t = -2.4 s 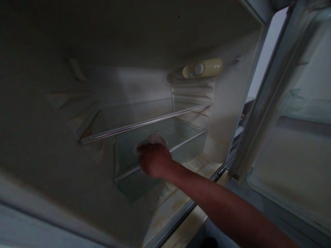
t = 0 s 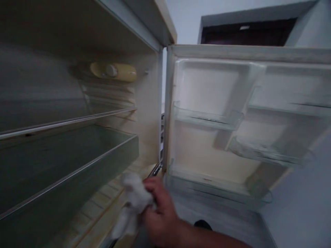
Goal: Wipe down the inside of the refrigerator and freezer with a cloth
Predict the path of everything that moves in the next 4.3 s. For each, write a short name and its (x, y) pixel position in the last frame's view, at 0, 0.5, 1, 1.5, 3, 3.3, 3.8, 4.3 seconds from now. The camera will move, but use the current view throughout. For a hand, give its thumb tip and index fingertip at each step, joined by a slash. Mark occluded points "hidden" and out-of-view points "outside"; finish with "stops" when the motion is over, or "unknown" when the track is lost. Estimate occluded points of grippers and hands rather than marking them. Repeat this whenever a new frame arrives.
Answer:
white cleaning cloth: (132, 203) (267, 94) (267, 95) (267, 97) (272, 126) (240, 122) (254, 135) (239, 130)
right hand: (140, 203)/(133, 186) (273, 82)/(264, 94) unknown

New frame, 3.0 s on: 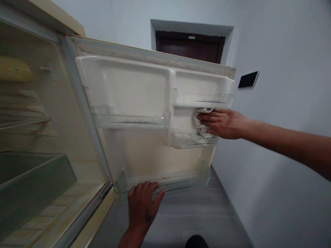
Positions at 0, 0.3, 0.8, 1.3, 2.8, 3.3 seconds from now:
white cleaning cloth: (204, 123) (180, 123) (194, 132) (178, 130) (218, 119) (217, 121)
clear plastic egg tray: (190, 140) (190, 140) (190, 140) hidden (201, 139) (199, 135)
left hand: (162, 190)/(158, 187) (162, 190)/(157, 187) (161, 191)/(156, 187) (163, 189)/(157, 185) (206, 141)/(200, 144) (206, 142)/(203, 131)
right hand: (206, 131)/(197, 126) (186, 132)/(176, 129) (200, 132)/(192, 131) (177, 128)/(171, 128) (231, 121)/(227, 110) (234, 121)/(234, 110)

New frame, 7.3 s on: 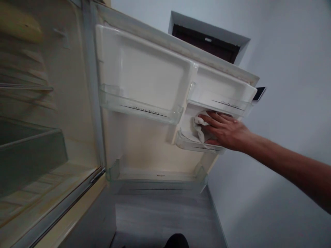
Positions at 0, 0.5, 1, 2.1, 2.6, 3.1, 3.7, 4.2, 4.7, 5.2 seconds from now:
white cleaning cloth: (200, 127) (191, 126) (190, 125) (128, 94) (132, 93) (145, 86) (128, 83) (109, 63) (157, 78) (100, 67)
clear plastic egg tray: hidden (162, 182) (158, 175) hidden hidden hidden hidden hidden hidden hidden
right hand: (206, 140)/(201, 128) (195, 138)/(189, 125) (198, 128)/(189, 124) (124, 95)/(118, 99) (133, 102)/(142, 113) (163, 91)/(163, 91) (148, 97)/(148, 93) (119, 75)/(119, 69) (151, 70)/(165, 83) (103, 79)/(113, 83)

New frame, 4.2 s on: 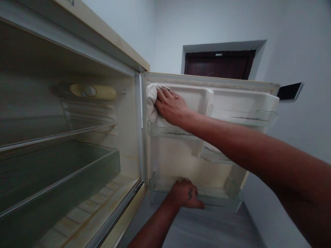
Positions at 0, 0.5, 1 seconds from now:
white cleaning cloth: (152, 103) (183, 106) (148, 107)
right hand: (158, 108)/(157, 104) (179, 101)/(189, 107) (150, 114)/(154, 114)

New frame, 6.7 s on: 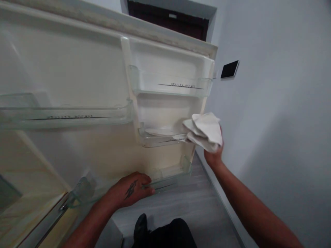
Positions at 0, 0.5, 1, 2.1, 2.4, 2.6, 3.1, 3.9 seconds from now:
white cleaning cloth: hidden (213, 50) (218, 109) (215, 128) (198, 185) (165, 157) (145, 160) (152, 162)
left hand: (155, 190)/(150, 185) (153, 189)/(150, 185) (172, 178)/(173, 169) (152, 192)/(147, 183) (153, 191)/(149, 182) (153, 191)/(149, 182) stops

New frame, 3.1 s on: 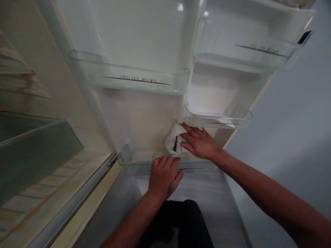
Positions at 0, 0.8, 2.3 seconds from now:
white cleaning cloth: (175, 139) (182, 142) (157, 131)
left hand: (182, 170)/(180, 161) (182, 170)/(180, 161) (176, 158)/(172, 154)
right hand: (181, 146)/(180, 135) (187, 147)/(180, 147) (169, 137)/(162, 134)

